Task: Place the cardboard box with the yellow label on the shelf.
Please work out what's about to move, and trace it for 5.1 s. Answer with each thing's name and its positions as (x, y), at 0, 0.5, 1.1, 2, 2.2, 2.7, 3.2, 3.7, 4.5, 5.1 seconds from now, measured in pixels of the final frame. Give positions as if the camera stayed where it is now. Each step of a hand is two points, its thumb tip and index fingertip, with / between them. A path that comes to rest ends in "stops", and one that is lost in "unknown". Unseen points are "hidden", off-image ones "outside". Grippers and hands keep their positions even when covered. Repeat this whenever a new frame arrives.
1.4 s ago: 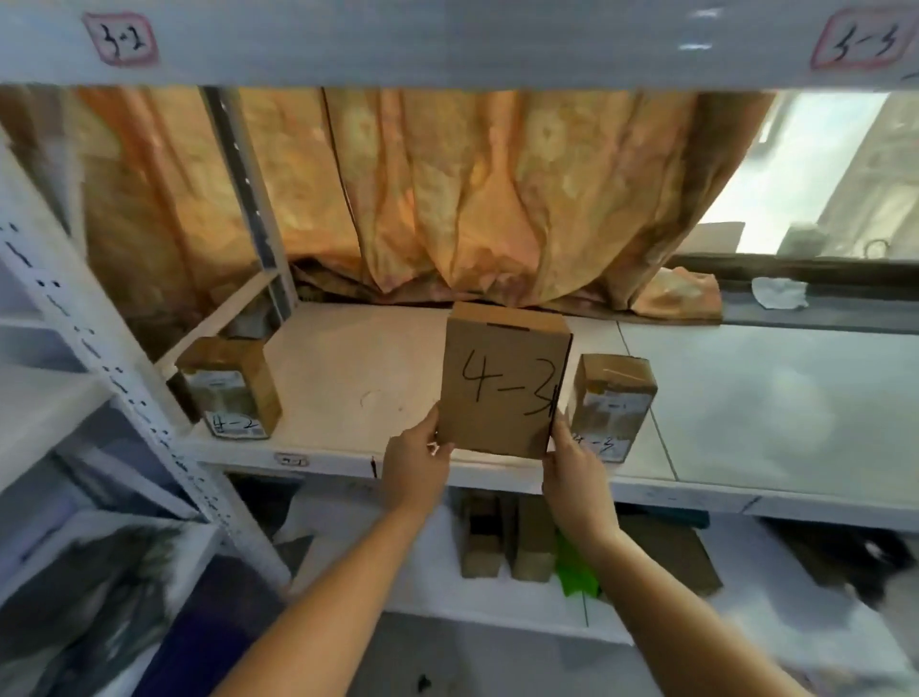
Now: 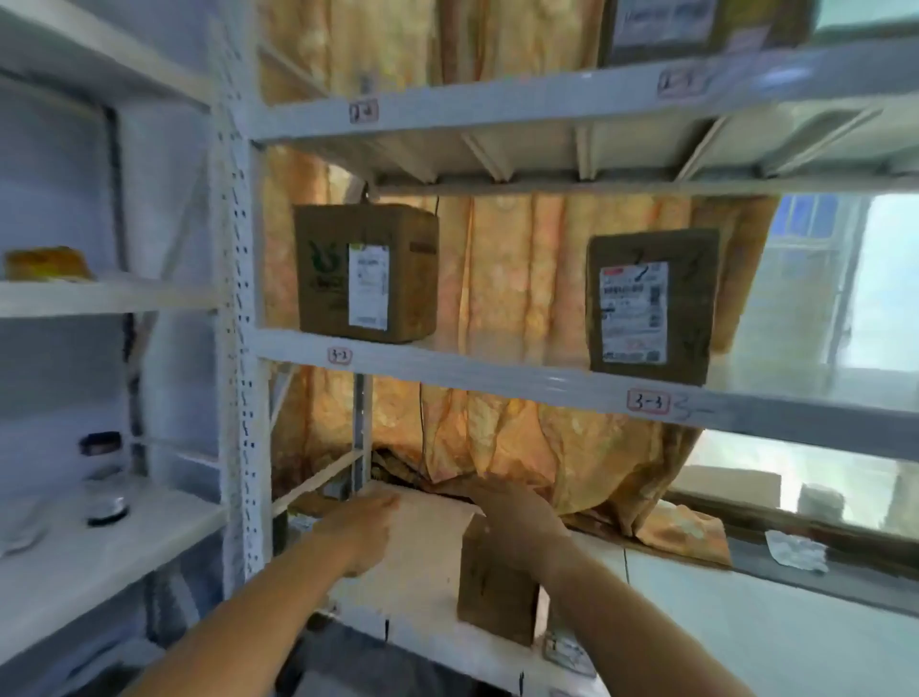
left hand: (390, 518)/(401, 482) (155, 449)/(177, 380) outside outside outside outside outside outside outside outside
right hand: (480, 524)/(463, 483) (431, 460)/(409, 386) outside outside outside outside outside outside outside outside

